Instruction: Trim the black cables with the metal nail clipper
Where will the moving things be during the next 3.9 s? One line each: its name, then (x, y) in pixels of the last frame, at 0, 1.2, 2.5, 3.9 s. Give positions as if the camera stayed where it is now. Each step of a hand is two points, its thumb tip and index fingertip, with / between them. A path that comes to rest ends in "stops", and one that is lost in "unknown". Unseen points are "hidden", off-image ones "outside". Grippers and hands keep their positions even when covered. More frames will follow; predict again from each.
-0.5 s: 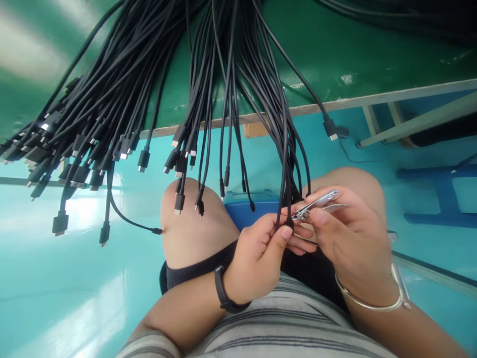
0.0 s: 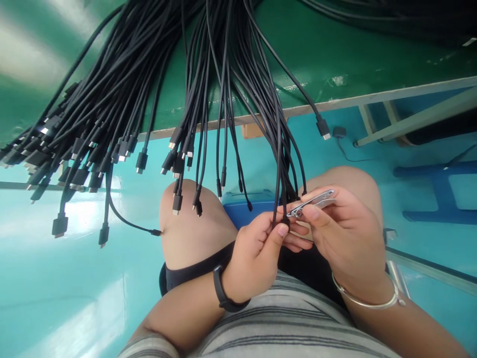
black cable: (284, 189) (340, 158) (250, 168) (228, 167)
left hand: (287, 225)/(301, 220) (275, 223)/(278, 225) (286, 227)/(305, 229) (279, 226)/(277, 228)
right hand: (303, 205)/(302, 202) (305, 217)/(303, 207) (303, 207)/(303, 200) (296, 214)/(301, 208)

